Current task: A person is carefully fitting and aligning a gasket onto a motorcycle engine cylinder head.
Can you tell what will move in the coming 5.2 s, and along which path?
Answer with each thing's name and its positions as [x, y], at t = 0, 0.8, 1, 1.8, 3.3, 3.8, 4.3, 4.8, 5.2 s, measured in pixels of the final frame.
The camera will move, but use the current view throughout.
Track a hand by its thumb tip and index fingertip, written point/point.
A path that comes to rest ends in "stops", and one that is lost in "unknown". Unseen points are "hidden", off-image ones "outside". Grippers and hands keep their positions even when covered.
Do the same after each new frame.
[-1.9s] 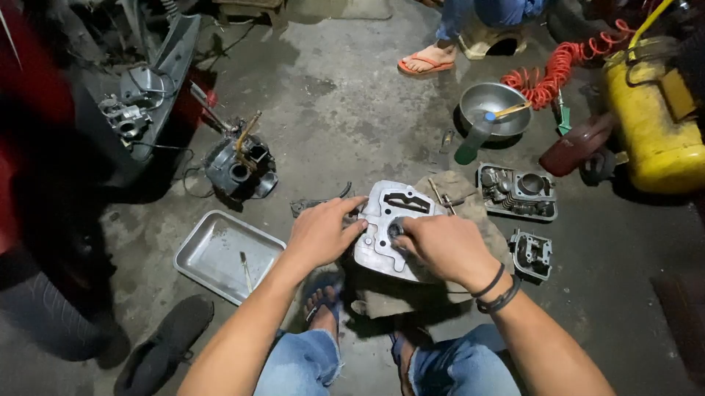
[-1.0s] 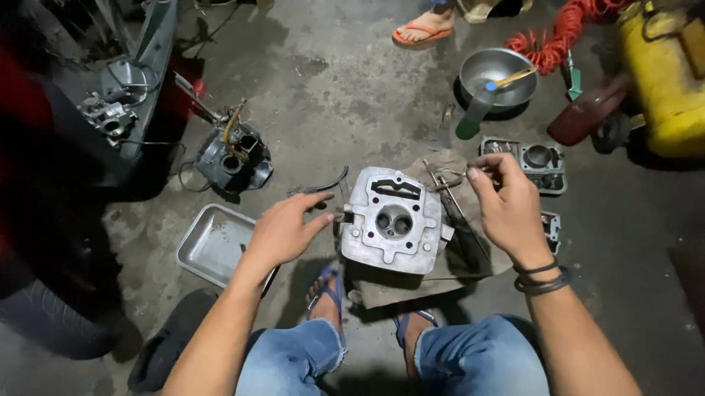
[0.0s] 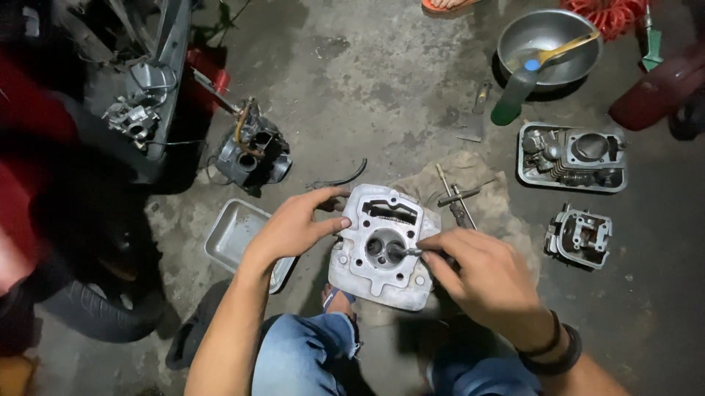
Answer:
silver motorcycle cylinder head: [384, 247] [363, 245] [357, 250] [359, 252] [367, 251] stops
small dark gray gasket piece: [405, 252] [387, 240] [381, 232] [395, 241] [390, 234] [391, 230] hidden hidden hidden
left hand: [349, 221]/[351, 192] [327, 217]/[327, 189] [319, 227]/[320, 197] [307, 238]/[308, 205] [317, 243]/[318, 207] [321, 249]/[321, 213] [322, 238]/[320, 207] [318, 242]/[313, 212] [317, 246]/[316, 214]
right hand: [426, 257]/[424, 248] [408, 249]/[408, 251] [384, 219]/[402, 225] [409, 252]/[420, 256] [422, 242]/[415, 235] [395, 225]/[399, 218] [388, 227]/[402, 225] [399, 234]/[399, 233] [380, 245]/[395, 234]

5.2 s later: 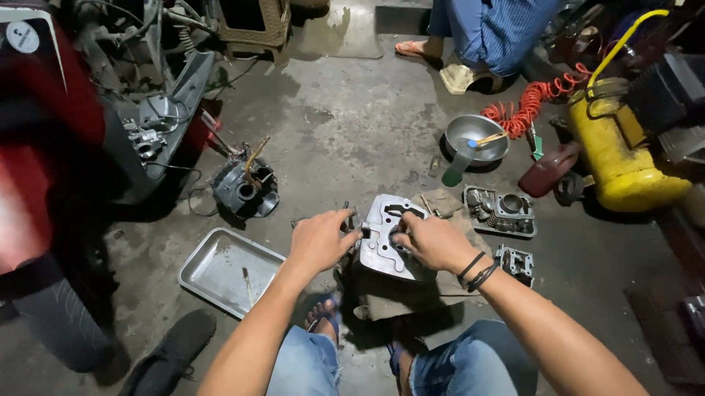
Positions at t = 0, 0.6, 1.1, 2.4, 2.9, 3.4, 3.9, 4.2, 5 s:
left hand: [358, 233]/[351, 213] [384, 242]/[387, 227] [400, 247]/[399, 235] [403, 246]/[408, 227] [403, 237]/[402, 234] [398, 245]/[400, 218] [403, 242]/[406, 231] [404, 245]/[405, 241] [411, 238]/[403, 233]
right hand: [399, 240]/[407, 235] [412, 235]/[420, 238] [409, 231]/[405, 221] [409, 233]/[421, 240] [412, 250]/[413, 232] [410, 240]/[403, 228] [412, 236]/[426, 246] [412, 235]/[426, 233] [415, 238]/[426, 239]

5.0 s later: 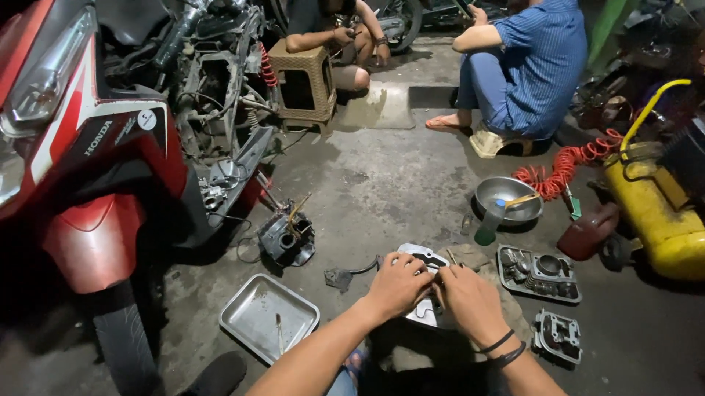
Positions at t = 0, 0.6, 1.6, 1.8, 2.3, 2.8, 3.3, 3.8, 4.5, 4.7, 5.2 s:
small dark gray gasket piece: hidden [434, 276] [431, 285] [430, 287] [428, 284] [425, 280] [429, 280] [423, 282] [420, 282] stops
left hand: [433, 284]/[426, 280] [417, 278]/[427, 276] [428, 292]/[429, 293] [424, 290]/[427, 283] [421, 285]/[425, 270] [406, 274]/[412, 267] [401, 271]/[400, 258] [397, 267]/[396, 254] stops
right hand: [437, 285]/[448, 286] [432, 287]/[443, 284] [436, 287]/[448, 290] [434, 278]/[447, 291] [445, 286]/[443, 283] [423, 290]/[433, 280] [428, 284]/[440, 281] [429, 299]/[429, 281] [423, 294]/[435, 289] [425, 281]/[437, 279] [420, 293]/[430, 283]

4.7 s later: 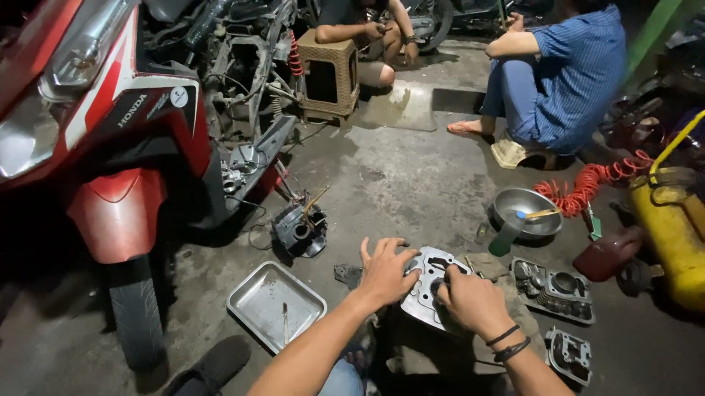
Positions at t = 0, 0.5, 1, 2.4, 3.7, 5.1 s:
right hand: [444, 286]/[457, 286] [437, 298]/[448, 289] [436, 294]/[445, 297] [447, 283]/[452, 279] [453, 288]/[462, 290] [452, 293]/[457, 306]

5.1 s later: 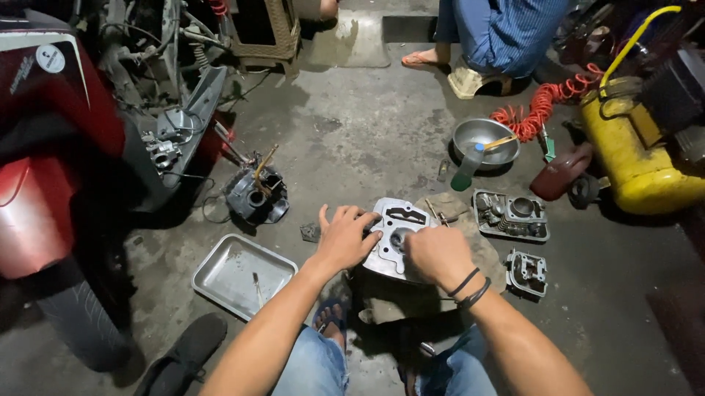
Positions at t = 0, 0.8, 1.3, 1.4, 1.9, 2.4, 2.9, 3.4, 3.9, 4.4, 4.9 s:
left hand: [379, 234]/[377, 218] [379, 236]/[377, 219] [378, 235]/[377, 219] [378, 235]/[378, 219] [377, 236]/[378, 219] [377, 238]/[375, 220] [377, 237]/[376, 219] [372, 218]/[379, 183] [361, 206]/[365, 177] [309, 190]/[368, 175] [385, 228]/[387, 212]
right hand: [413, 241]/[420, 253] [396, 240]/[404, 241] [415, 238]/[416, 242] [399, 240]/[407, 243] [407, 245]/[415, 247] [419, 236]/[417, 235] [404, 240]/[408, 227] [405, 240]/[411, 243] [416, 235]/[419, 231] stops

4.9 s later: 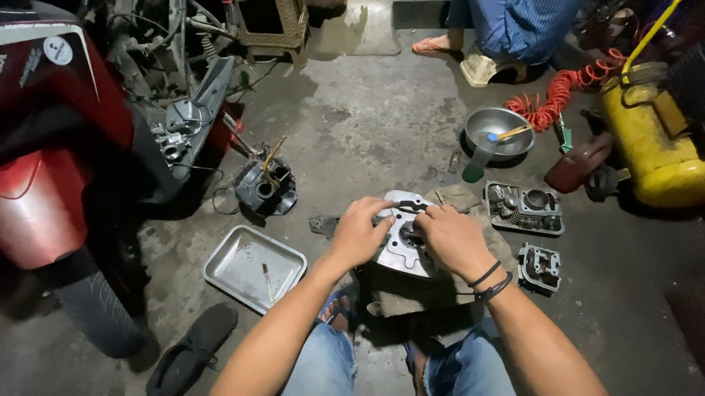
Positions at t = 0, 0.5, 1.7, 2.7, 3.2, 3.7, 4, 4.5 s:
left hand: [394, 221]/[396, 205] [407, 242]/[406, 231] [408, 235]/[407, 229] [408, 235]/[409, 231] [407, 238]/[409, 229] [407, 236]/[409, 233] [405, 243]/[407, 242] [408, 231]/[408, 227]

